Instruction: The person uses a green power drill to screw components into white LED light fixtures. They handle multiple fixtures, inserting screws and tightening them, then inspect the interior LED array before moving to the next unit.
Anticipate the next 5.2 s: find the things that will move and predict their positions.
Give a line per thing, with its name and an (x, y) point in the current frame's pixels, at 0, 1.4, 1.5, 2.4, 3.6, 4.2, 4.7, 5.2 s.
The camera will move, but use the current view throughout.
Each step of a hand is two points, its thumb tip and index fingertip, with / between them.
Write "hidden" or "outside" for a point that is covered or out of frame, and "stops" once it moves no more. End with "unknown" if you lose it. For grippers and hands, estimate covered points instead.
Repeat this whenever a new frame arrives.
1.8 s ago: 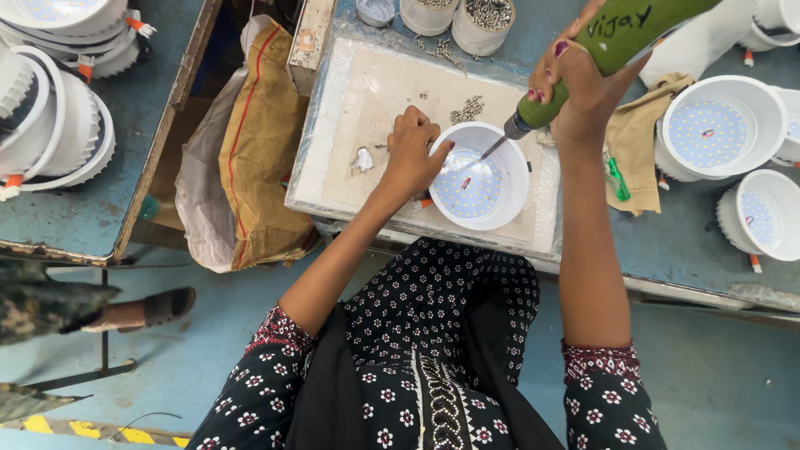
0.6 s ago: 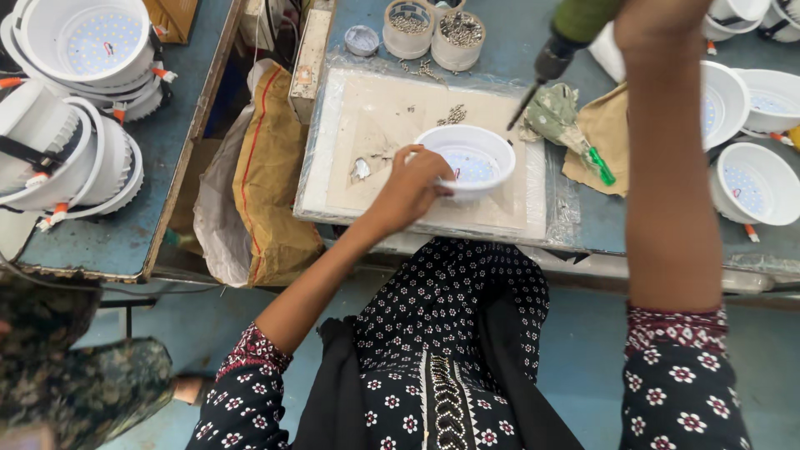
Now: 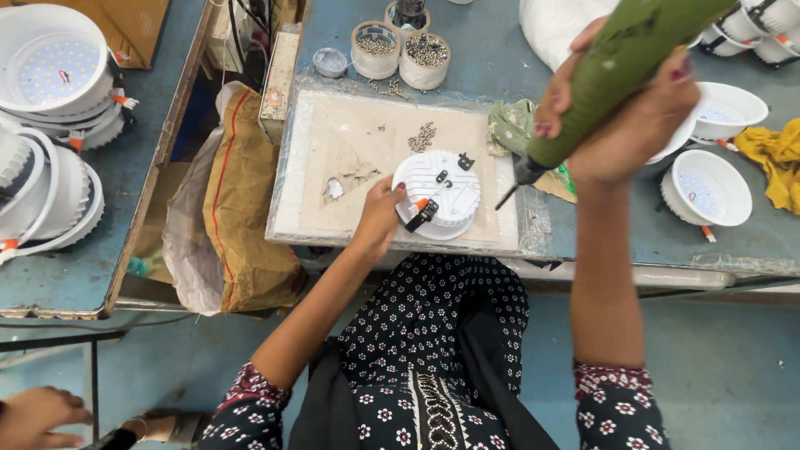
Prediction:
green power drill: (606, 75) (512, 65) (514, 59) (494, 55) (494, 59) (486, 61) (416, 10) (416, 10)
small black cable clamp: (444, 179) (436, 170) (436, 170) (438, 167) (437, 167) (430, 151) (430, 146) (442, 150)
left hand: (401, 187)/(407, 178) (438, 183)/(430, 170) (438, 183)/(430, 169) (431, 176)/(431, 163) (430, 174)/(429, 163) (423, 159)/(422, 149) (421, 156)/(421, 143) (434, 158)/(435, 147)
right hand: (704, 65)/(585, 71) (552, 50)/(510, 37) (499, 44)/(503, 38) (479, 36)/(490, 20) (473, 54)/(479, 36) outside/(493, 15) (448, 131)/(454, 103) (455, 158)/(454, 147)

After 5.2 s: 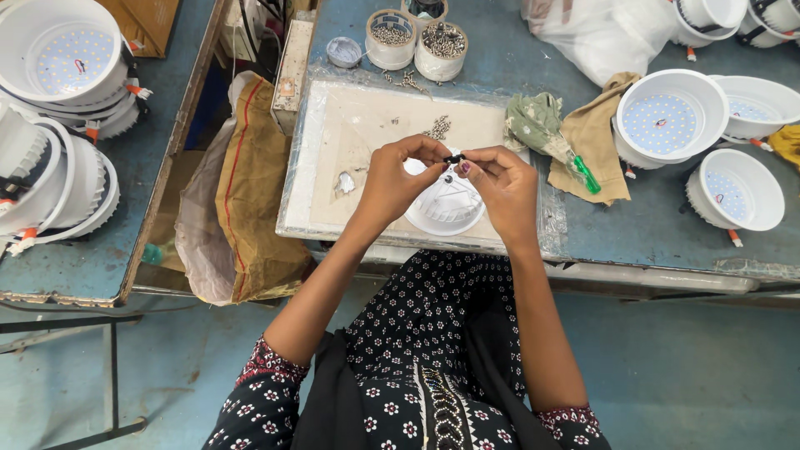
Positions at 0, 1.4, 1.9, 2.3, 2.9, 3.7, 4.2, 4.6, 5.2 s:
white LED light fixture: (445, 198) (445, 198) (445, 198) (445, 194) (467, 196) (456, 196) (453, 199) stops
small black cable clamp: (452, 159) (454, 186) (458, 189) (416, 137) (440, 204) (435, 183) (451, 181) (452, 191) (456, 190)
left hand: (444, 167)/(445, 155) (445, 188)/(447, 179) (448, 192)/(447, 186) (409, 144)/(414, 137) (434, 203)/(436, 203) (431, 191)/(432, 177) (437, 187)/(438, 183) (444, 197)/(444, 192) (441, 232)/(453, 220)
right hand: (465, 167)/(465, 156) (460, 190)/(462, 179) (463, 190)/(466, 179) (443, 220)/(491, 186) (518, 137)/(501, 127) (504, 161)/(503, 149) (447, 221)/(453, 217) (462, 207)/(459, 195) (472, 195)/(470, 185)

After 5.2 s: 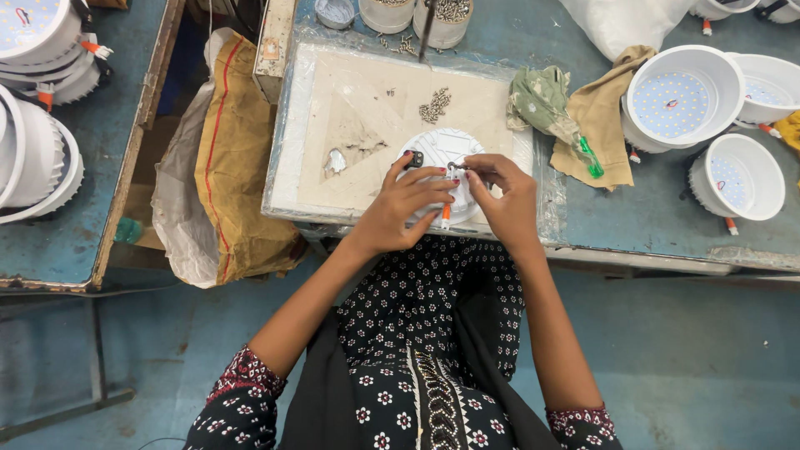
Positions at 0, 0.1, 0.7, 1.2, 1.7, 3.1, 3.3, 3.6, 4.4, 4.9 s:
green power drill: (428, 25) (428, 25) (428, 25) (428, 25) (428, 25) (564, 30) (567, 32) (559, 40) (559, 33) (561, 61)
left hand: (435, 212)/(449, 201) (438, 217)/(449, 203) (432, 205)/(443, 191) (444, 180)/(441, 175) (451, 181)/(448, 169) (453, 179)/(452, 171) (454, 179)/(452, 171) (454, 179)/(453, 170) (450, 184)/(450, 172) (433, 159)/(448, 148)
right hand: (471, 174)/(470, 162) (466, 177)/(465, 165) (461, 189)/(457, 175) (467, 180)/(457, 172) (465, 182)/(459, 174) (662, 53)/(553, 52) (673, 59)/(555, 53) (662, 68)/(543, 60) (669, 54)/(542, 47) (533, 96)/(548, 62)

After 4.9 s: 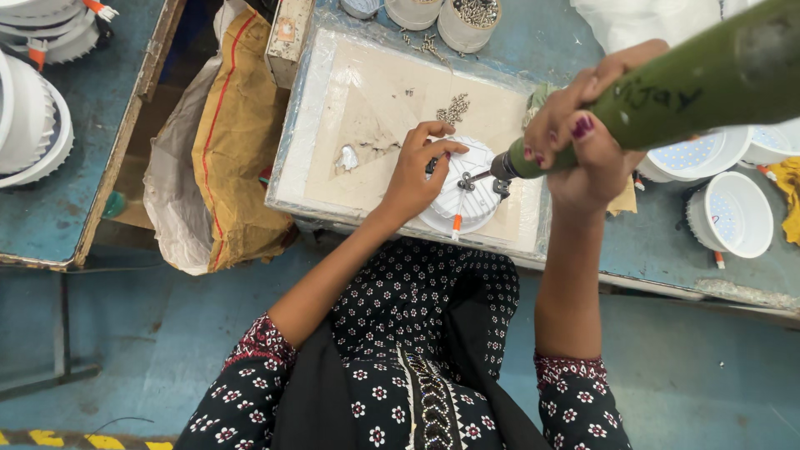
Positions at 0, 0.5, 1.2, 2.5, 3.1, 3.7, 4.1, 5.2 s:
green power drill: (650, 103) (633, 84) (594, 79) (673, 90) (651, 84) (645, 79) (553, 95) hidden
white LED light fixture: (460, 185) (461, 181) (462, 185) (462, 183) (462, 179) (464, 176) (453, 181) outside
left hand: (446, 161)/(462, 151) (441, 154)/(460, 148) (441, 151)/(458, 145) (445, 153)/(452, 141) (445, 149)/(453, 134) (444, 146)/(453, 129) (460, 220)/(476, 206) outside
right hand: (582, 121)/(602, 86) (572, 112)/(583, 78) (566, 92)/(568, 74) (620, 103)/(634, 79) (600, 102)/(614, 76) (602, 104)/(603, 76) (491, 76)/(488, 72) (506, 178)/(505, 176)

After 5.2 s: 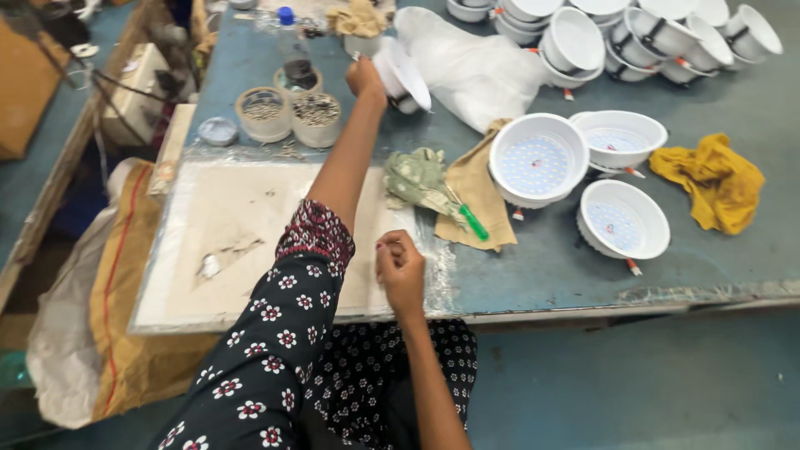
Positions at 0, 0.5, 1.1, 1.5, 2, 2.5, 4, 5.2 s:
white LED light fixture: (402, 75) (385, 79) (385, 79) (385, 79) hidden hidden hidden hidden
white LED light fixture: (539, 159) (541, 157) (437, 219) (302, 299) (269, 309) (278, 309) (268, 314) (266, 320)
green-handled screwdriver: (471, 220) (471, 220) (471, 220) (471, 220) (471, 220) (471, 220) (328, 299) (328, 264)
left hand: (353, 29)/(337, 36) (515, 135)/(513, 118) (425, 149)/(416, 137) (301, 278)/(293, 261) (286, 295)/(277, 277) (293, 297)/(288, 277) (305, 295)/(311, 265) (306, 296)/(314, 264)
right hand: (381, 245)/(380, 244) (384, 242)/(383, 237) (436, 244)/(430, 229) (370, 282)/(376, 251) (336, 320)/(333, 262) (365, 283)/(368, 273) (351, 264)/(352, 305) (339, 221)/(335, 262)

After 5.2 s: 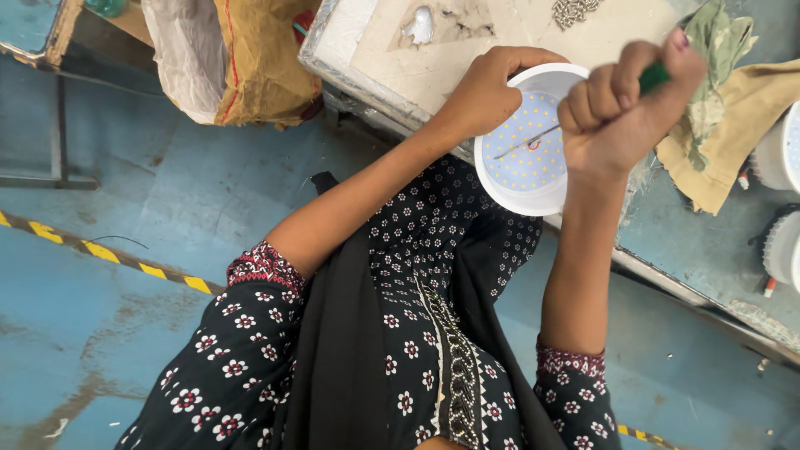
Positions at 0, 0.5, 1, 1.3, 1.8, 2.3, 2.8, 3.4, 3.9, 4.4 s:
green-handled screwdriver: (612, 98) (611, 153) (577, 180) (582, 89) (602, 130) (608, 174) (558, 224) (590, 109) (606, 72) (613, 156)
left hand: (514, 96)/(561, 64) (516, 94)/(561, 63) (512, 95)/(562, 64) (515, 93)/(563, 62) (518, 93)/(565, 65) (522, 93)/(567, 68) (525, 92)/(563, 71) stops
right hand: (690, 46)/(635, 107) (695, 134)/(632, 169) (626, 174)/(607, 186) (651, 28)/(603, 103) (679, 96)/(618, 147) (682, 169)/(625, 191) (585, 241)/(562, 243) (660, 69)/(597, 131) (676, 19)/(617, 94) (699, 151)/(622, 180)

